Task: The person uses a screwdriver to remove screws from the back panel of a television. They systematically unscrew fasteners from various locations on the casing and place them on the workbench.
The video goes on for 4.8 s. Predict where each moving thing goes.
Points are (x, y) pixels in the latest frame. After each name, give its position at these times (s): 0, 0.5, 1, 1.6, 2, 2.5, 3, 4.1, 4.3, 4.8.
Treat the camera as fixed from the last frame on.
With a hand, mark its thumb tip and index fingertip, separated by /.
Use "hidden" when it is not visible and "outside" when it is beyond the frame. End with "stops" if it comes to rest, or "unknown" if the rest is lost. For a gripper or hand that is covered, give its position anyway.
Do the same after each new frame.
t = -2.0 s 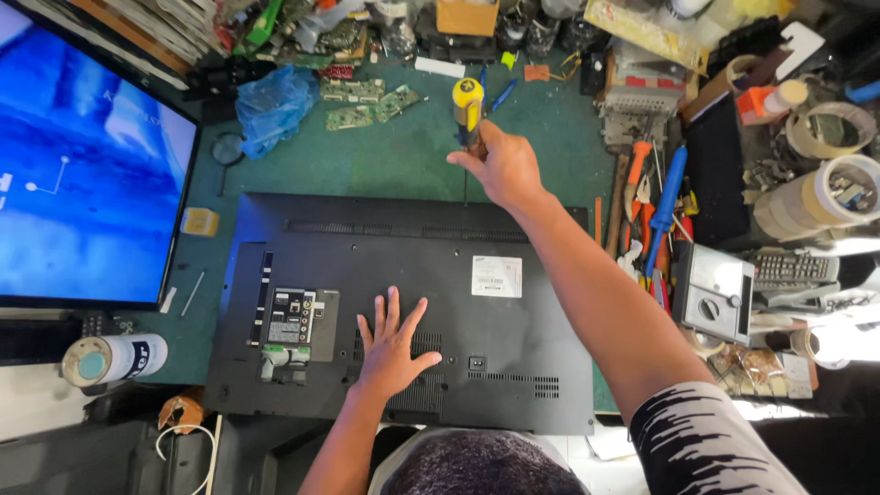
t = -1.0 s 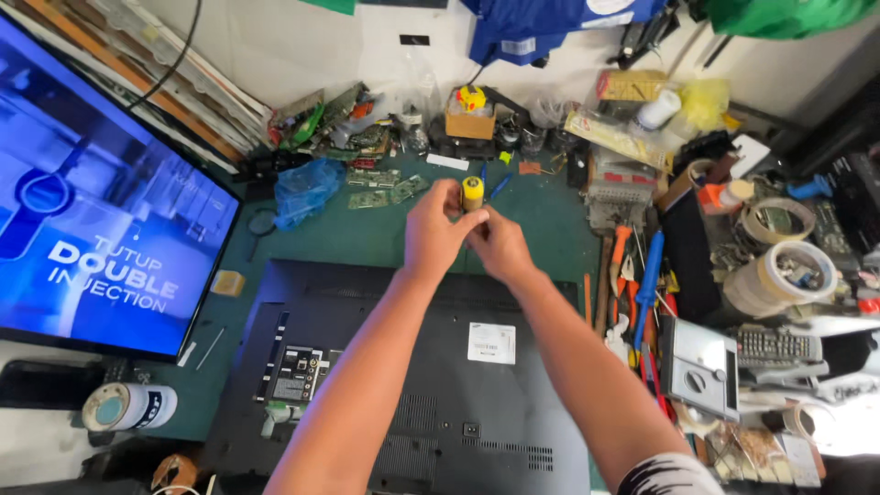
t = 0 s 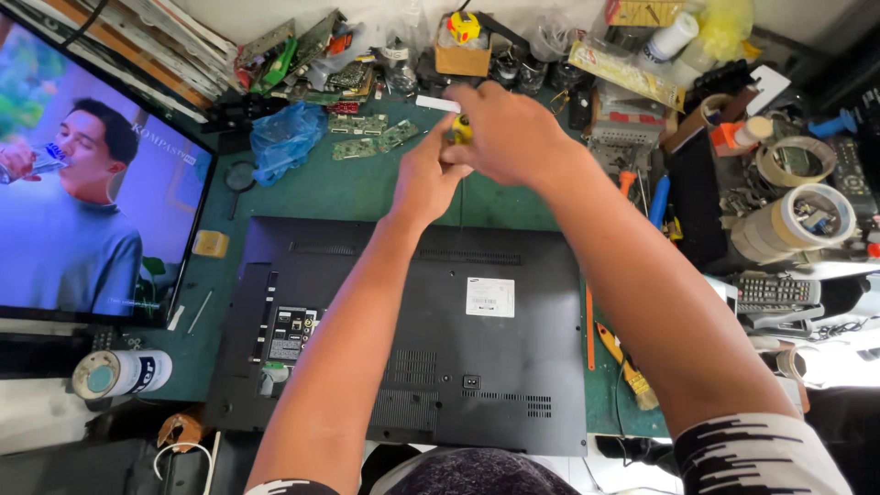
long screwdriver with yellow and black handle: (461, 136) (464, 142) (451, 137) (485, 159) (459, 153) (449, 162) (455, 165) (471, 171) (492, 166) (544, 291)
left hand: (473, 167)/(459, 129) (489, 175)/(452, 99) (455, 191)/(435, 153) (212, 301)/(219, 299) (203, 291)/(210, 298) (196, 287)/(197, 288) (241, 316)/(246, 316) (332, 337)/(335, 324) (349, 324)/(355, 310) (350, 307)/(361, 302)
right hand: (459, 141)/(458, 131) (451, 150)/(474, 129) (450, 129)/(444, 106) (490, 135)/(489, 106) (467, 140)/(464, 104) (445, 137)/(446, 115) (459, 146)/(457, 116) (463, 188)/(466, 176) (466, 176)/(470, 170) (517, 286)/(528, 277)

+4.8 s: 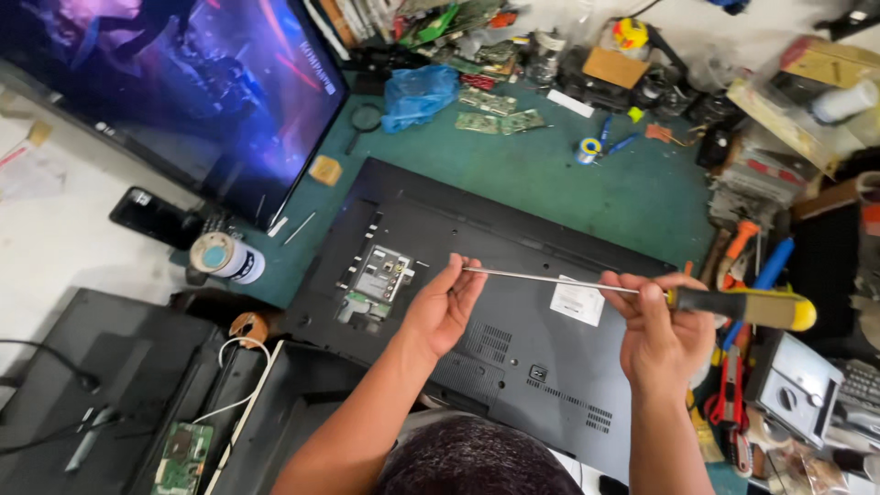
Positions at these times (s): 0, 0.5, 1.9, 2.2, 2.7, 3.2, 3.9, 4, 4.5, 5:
long screwdriver with yellow and black handle: (681, 298) (620, 303) (499, 129) (490, 132) (479, 135) (490, 126) (485, 128) (482, 130) (478, 122) (473, 119)
left hand: (454, 262)/(465, 261) (432, 256)/(443, 260) (364, 288)/(375, 281) (362, 294)/(373, 287) (361, 297)/(371, 290) (360, 301)/(369, 294) (358, 292)/(368, 284) (356, 291)/(366, 283) (361, 275)/(367, 269) (400, 244)/(395, 236)
right hand: (652, 285)/(664, 281) (586, 291)/(598, 289) (476, 151)/(488, 153) (465, 149)/(484, 149) (461, 144)/(480, 157) (471, 142)/(479, 139) (468, 143)/(478, 151) (458, 141)/(481, 132) (465, 133)/(474, 120) (459, 132)/(483, 131)

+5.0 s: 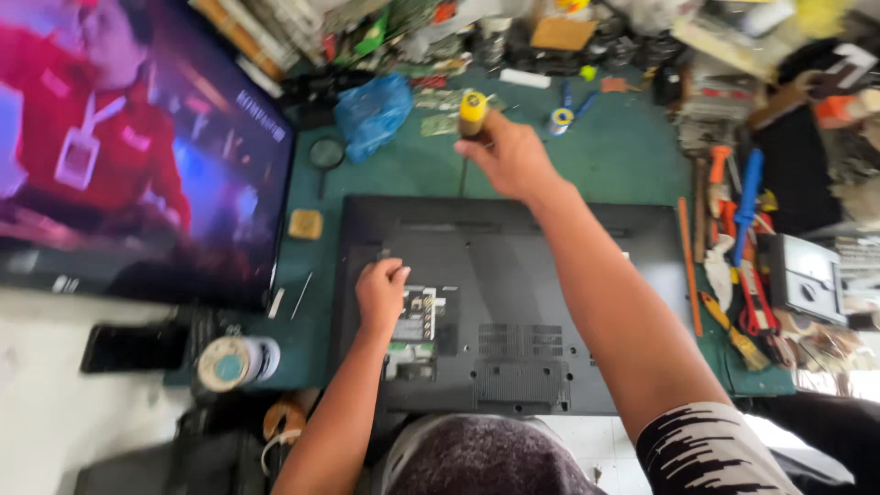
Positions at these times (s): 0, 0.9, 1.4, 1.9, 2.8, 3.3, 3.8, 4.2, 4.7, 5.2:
long screwdriver with yellow and black handle: (470, 127) (738, 431) (833, 444) (858, 313) (787, 261) (771, 261) (779, 262) (786, 256) (805, 261) (811, 266)
left hand: (407, 270)/(399, 263) (516, 333)/(523, 342) (576, 364)/(582, 369) (521, 407)/(516, 382) (525, 418)/(514, 388) (527, 409)/(516, 383) (527, 409)/(518, 386) (523, 407)/(516, 386) (518, 408)/(512, 386) (510, 404)/(505, 387)
right hand: (461, 144)/(483, 135) (754, 443)/(748, 425) (778, 430)/(785, 422) (816, 313)/(808, 308) (752, 278)/(765, 284) (738, 270)/(776, 292) (754, 273)/(778, 291) (757, 268)/(778, 288) (775, 273)/(792, 253) (784, 272)/(804, 269)

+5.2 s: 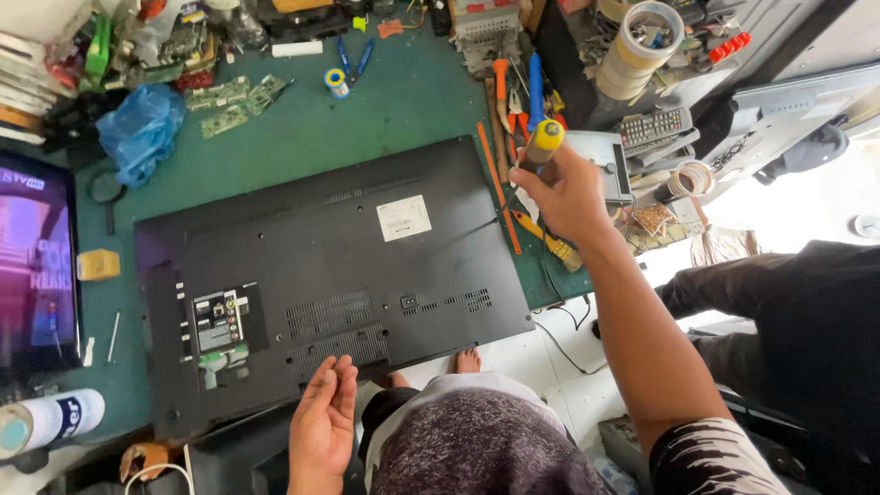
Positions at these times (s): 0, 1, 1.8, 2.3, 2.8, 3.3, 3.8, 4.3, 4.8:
long screwdriver with yellow and black handle: (535, 158) (534, 160) (530, 156) (552, 140) (533, 265) (383, 322) (132, 259) (83, 279) (60, 284)
left hand: (330, 378)/(333, 362) (340, 382)/(339, 371) (334, 381)/(338, 371) (334, 387)/(335, 372) (329, 353)/(339, 348) (251, 374)/(267, 362) (184, 333)/(165, 336) (203, 325)/(183, 318) (195, 345)/(178, 337)
right hand: (510, 172)/(535, 162) (514, 175)/(532, 156) (510, 168)/(523, 148) (519, 167)/(521, 152) (543, 265)/(536, 246) (386, 345)/(396, 296) (105, 293)/(108, 292) (75, 311)/(85, 301) (41, 326)/(62, 298)

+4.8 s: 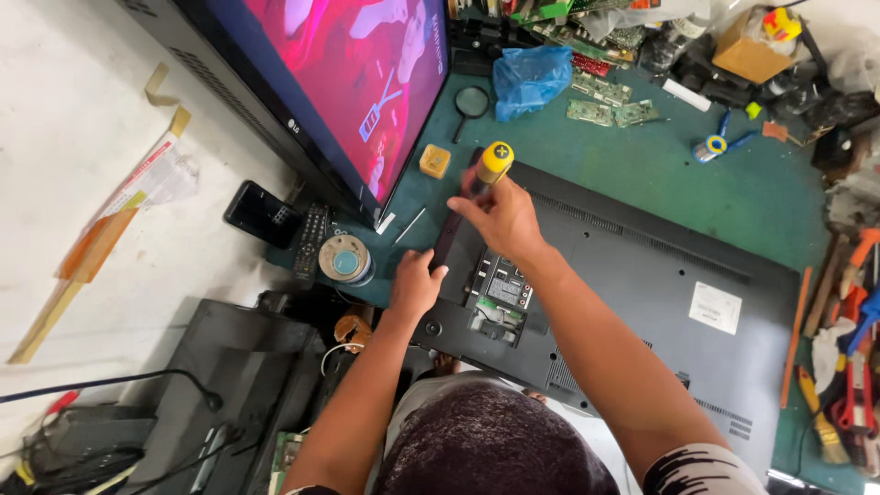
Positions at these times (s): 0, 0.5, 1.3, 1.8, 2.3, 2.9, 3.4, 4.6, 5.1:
long screwdriver with yellow and black handle: (483, 180) (473, 171) (464, 138) (469, 136) (461, 138) (489, 136) (428, 157) (660, 350) outside
left hand: (444, 268)/(430, 251) (460, 202)/(453, 196) (477, 169)/(450, 106) (494, 194)/(484, 139) (490, 177)/(465, 119) (462, 193)/(452, 141) (390, 233)/(391, 227) (421, 305)/(430, 297) (543, 331)/(545, 332)
right hand: (445, 201)/(469, 190) (449, 192)/(477, 195) (457, 170)/(458, 108) (454, 133)/(494, 119) (444, 162)/(469, 125) (472, 144)/(504, 126) (419, 162)/(423, 129) (721, 365)/(738, 341) outside

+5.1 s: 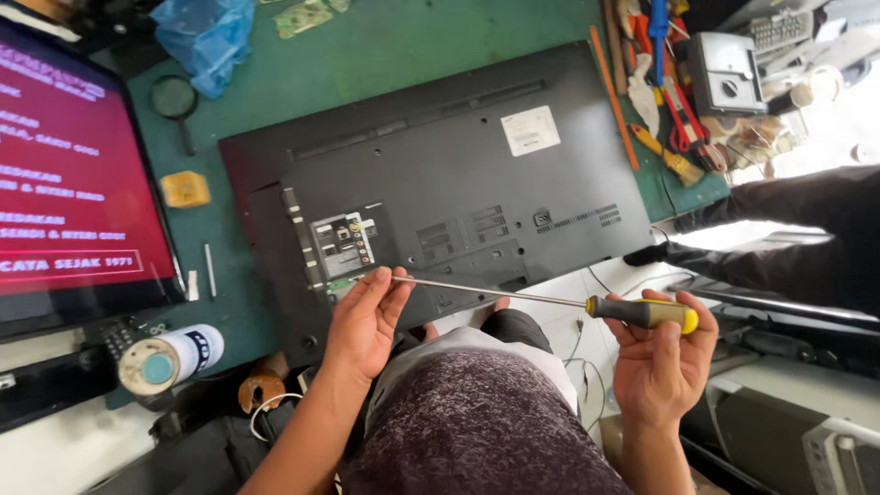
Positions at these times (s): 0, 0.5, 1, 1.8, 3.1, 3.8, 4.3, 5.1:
long screwdriver with yellow and black handle: (594, 307) (673, 286) (704, 259) (724, 227) (591, 296) (532, 310) (528, 312) (523, 308)
left hand: (385, 275)/(389, 273) (451, 297)/(458, 295) (502, 317)/(511, 316) (373, 312)/(377, 323) (464, 293)/(457, 301) stops
right hand: (670, 325)/(685, 300) (624, 293)/(619, 282) (654, 279)/(652, 271) (662, 234)/(672, 228) (548, 304)/(548, 301) (510, 321)/(507, 311) (503, 320)/(504, 318) (503, 316)/(510, 304)

